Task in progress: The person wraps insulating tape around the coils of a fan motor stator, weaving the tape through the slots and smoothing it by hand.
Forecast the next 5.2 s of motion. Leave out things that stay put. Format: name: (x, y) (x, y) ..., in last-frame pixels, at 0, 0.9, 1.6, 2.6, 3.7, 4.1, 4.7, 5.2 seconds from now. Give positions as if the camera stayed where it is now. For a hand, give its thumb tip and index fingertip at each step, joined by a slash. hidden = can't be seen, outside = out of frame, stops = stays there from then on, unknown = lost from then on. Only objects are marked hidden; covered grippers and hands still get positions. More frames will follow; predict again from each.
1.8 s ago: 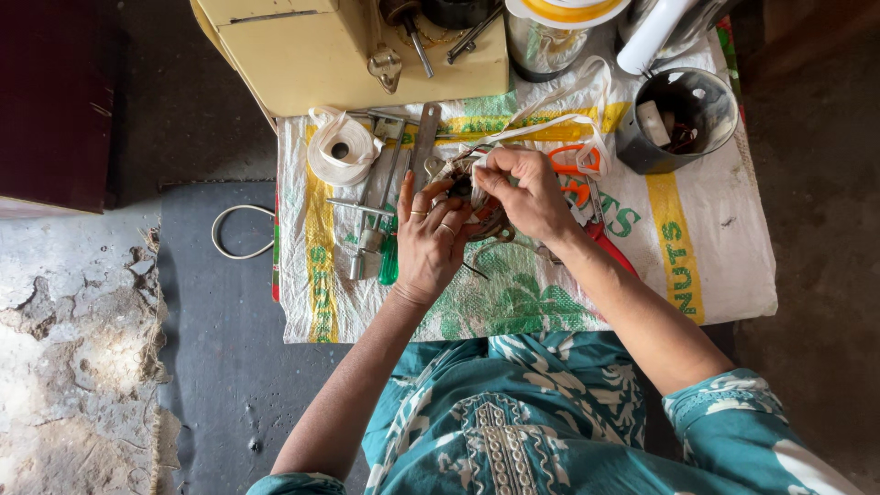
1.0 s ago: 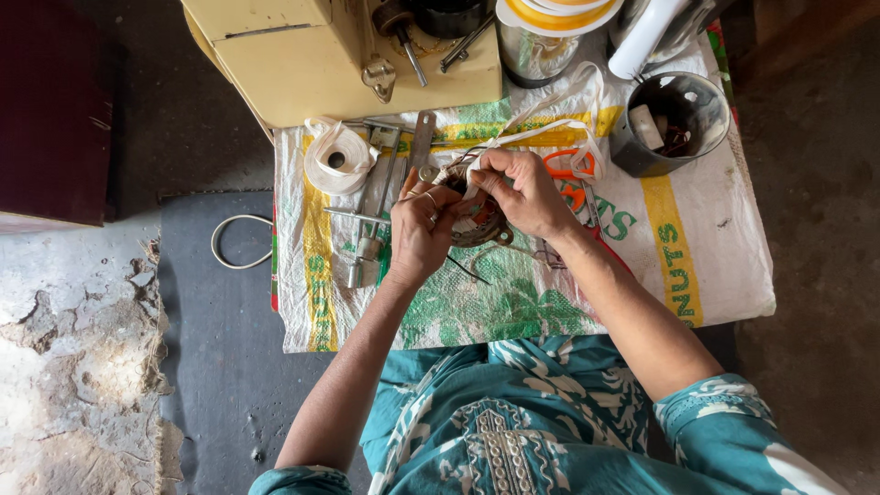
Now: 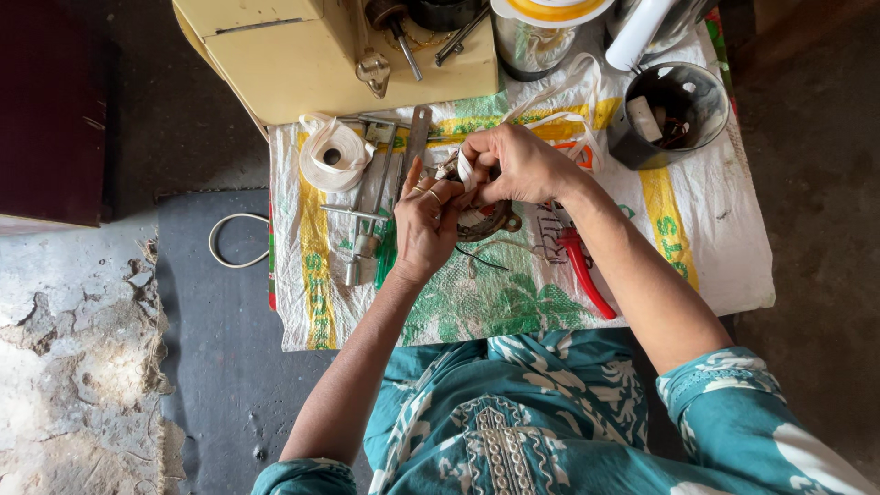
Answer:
strip of white insulating tape: (465, 168) (467, 167) (460, 165) (473, 142) (471, 169) stops
left hand: (460, 198)/(464, 190) (466, 195)/(463, 196) (455, 180)/(447, 160) (474, 77)/(458, 87) (457, 223)/(463, 204) (456, 234)/(465, 210) (456, 227)/(462, 217) (459, 225)/(463, 219)
right hand: (481, 201)/(470, 178) (481, 211)/(472, 167) (465, 198)/(466, 182) (460, 186)/(461, 184) (460, 181)/(468, 189) (463, 184)/(471, 192) (468, 196)/(473, 191) (468, 193)/(473, 200)

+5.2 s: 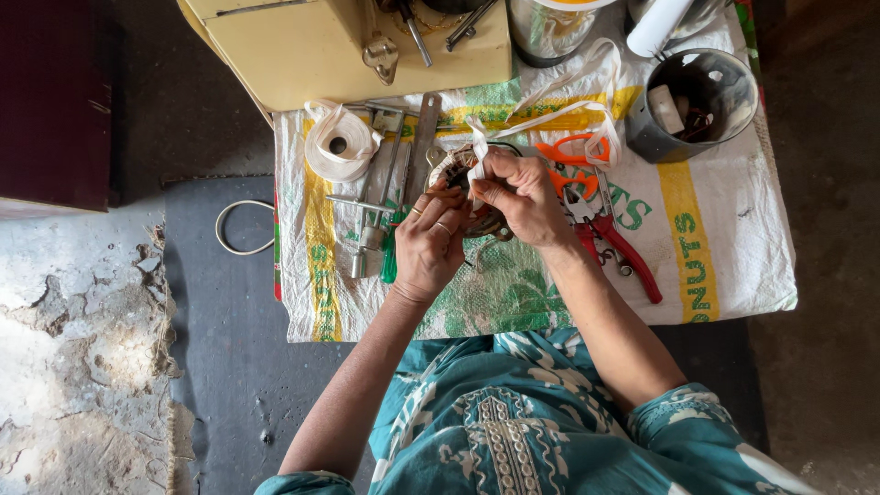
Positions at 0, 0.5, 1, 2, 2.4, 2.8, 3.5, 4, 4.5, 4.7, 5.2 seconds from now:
strip of white insulating tape: (477, 161) (485, 169) (487, 175) (486, 174) (479, 175) (471, 176) (527, 184) (550, 256) (490, 223) (488, 219) (486, 201)
right hand: (471, 186)/(475, 192) (483, 213)/(491, 206) (488, 232)/(489, 223) (502, 235)/(491, 214) (486, 215)/(474, 203) (497, 198)/(478, 196) (532, 227)/(530, 209) (606, 291)/(616, 257) (494, 211)/(501, 216) (479, 212)/(491, 227) (484, 200)/(499, 219)

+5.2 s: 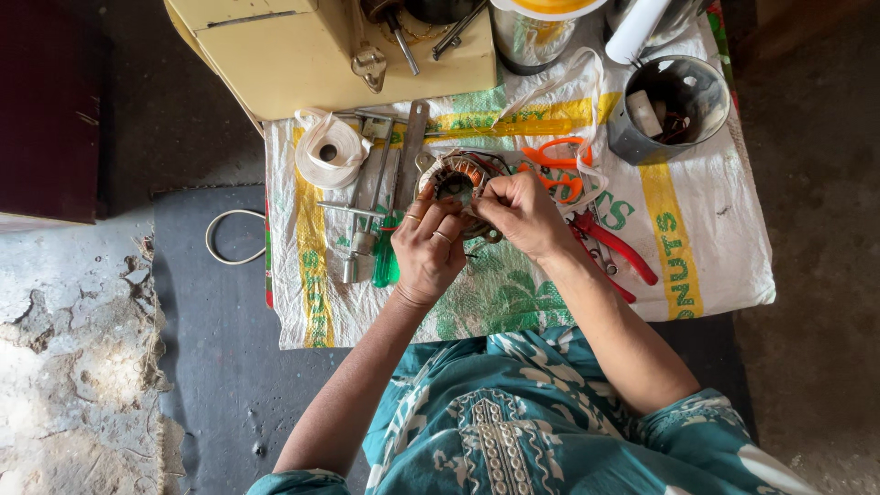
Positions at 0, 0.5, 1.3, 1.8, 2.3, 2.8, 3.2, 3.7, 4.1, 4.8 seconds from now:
strip of white insulating tape: (478, 203) (476, 212) (480, 214) (474, 217) (474, 216) (474, 215) (471, 212) (477, 212) (478, 217) (487, 223)
left hand: (456, 223)/(461, 219) (456, 219)/(466, 210) (469, 220)/(466, 200) (461, 241)/(456, 213) (450, 227)/(460, 204) (450, 226)/(461, 204) (452, 218)/(461, 206) (462, 213)/(470, 195) (461, 214)/(467, 197) (463, 230)/(469, 207)
right hand: (476, 203)/(491, 221) (476, 211)/(489, 229) (479, 216)/(490, 229) (478, 218)/(498, 232) (479, 217)/(500, 232) (482, 214)/(504, 229) (478, 217)/(500, 231) (476, 211)/(488, 225) (480, 222)/(483, 231) (490, 207)/(490, 207)

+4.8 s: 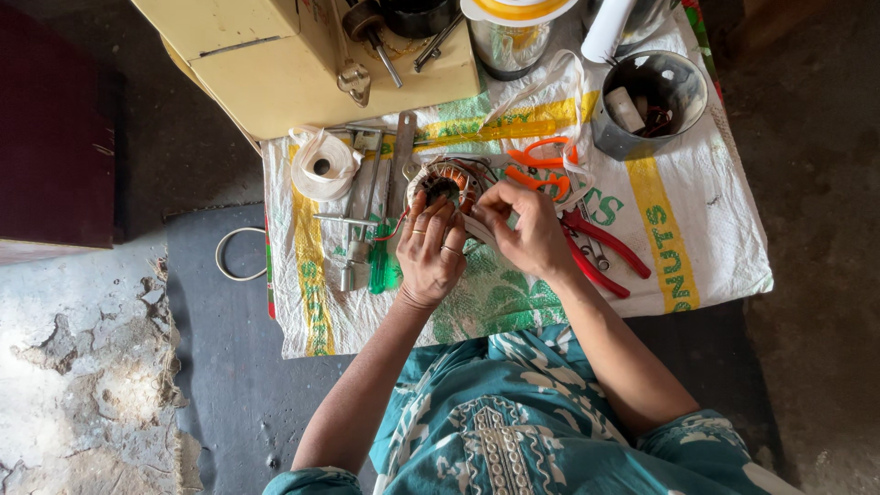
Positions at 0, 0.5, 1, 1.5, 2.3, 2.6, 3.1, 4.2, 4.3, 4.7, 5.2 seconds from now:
right hand: (479, 213)/(479, 213) (485, 215)/(469, 201) (483, 216)/(466, 202) (485, 215)/(470, 204) (480, 217)/(466, 202) (479, 214)/(469, 203) (486, 212)/(471, 199) (487, 216)/(465, 202) (486, 216)/(466, 202) (498, 207)/(474, 196) (489, 212)/(469, 199)

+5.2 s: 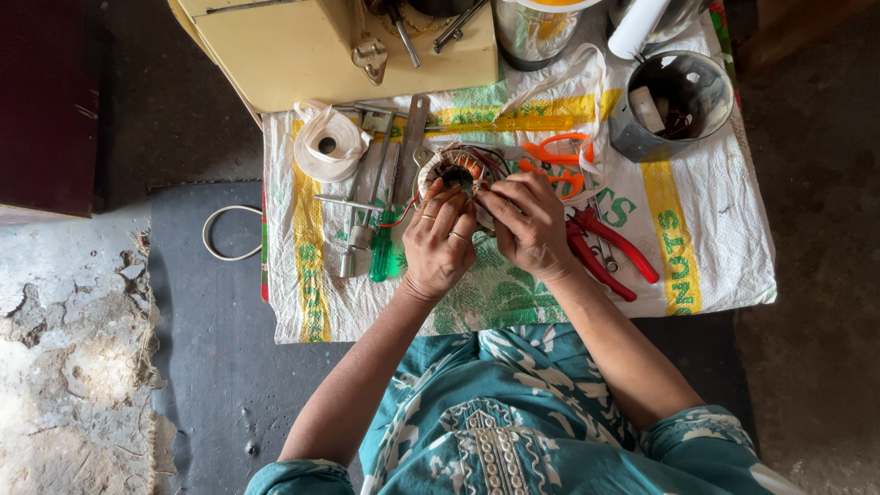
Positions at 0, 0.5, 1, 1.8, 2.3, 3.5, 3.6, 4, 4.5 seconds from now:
strip of white insulating tape: (485, 217) (553, 220) (520, 245) (527, 245) (548, 252) (553, 188) (556, 201) (536, 110) (514, 250)
right hand: (500, 205)/(482, 191) (592, 167)/(582, 158) (529, 241)/(528, 225) (543, 259)/(539, 237) (581, 281)/(576, 240) (573, 190)/(561, 156) (573, 186)/(572, 144) (575, 124)/(594, 38) (530, 315)/(538, 299)

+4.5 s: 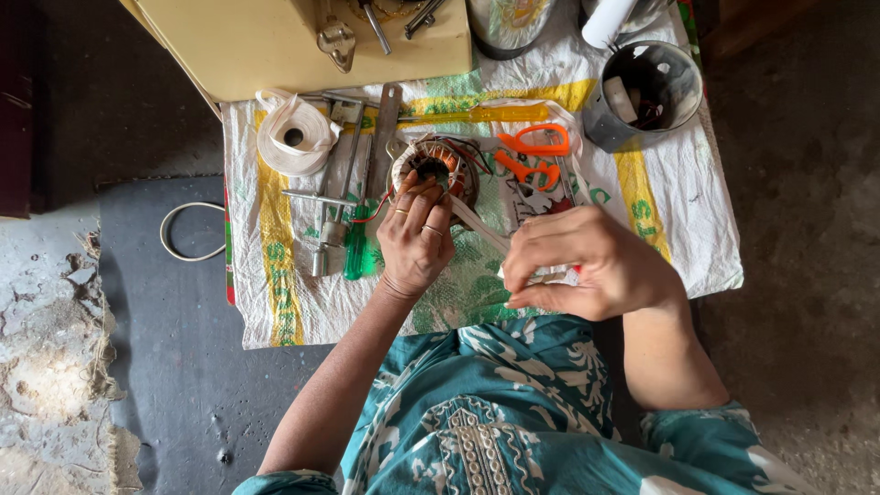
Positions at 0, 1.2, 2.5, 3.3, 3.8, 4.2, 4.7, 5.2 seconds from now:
fan motor stator with copper coils: (435, 173) (435, 178) (441, 178) (438, 180) (436, 176) (434, 176) (415, 170) (431, 177)
strip of white insulating tape: (498, 245) (510, 250) (504, 245) (492, 247) (487, 243) (456, 230) (425, 243) (445, 237)
left hand: (441, 210)/(447, 196) (441, 208)/(449, 193) (438, 213)/(453, 200) (425, 212)/(441, 207) (429, 210)/(441, 202) (422, 210)/(435, 202) (382, 193)/(394, 179) (414, 200)/(422, 197)
right hand: (515, 310)/(523, 293) (491, 109)/(493, 111) (492, 193)/(488, 189) (486, 212)/(479, 207) (481, 223)/(479, 218) (453, 252)/(466, 260) (433, 304)/(445, 296) (478, 224)/(463, 222)

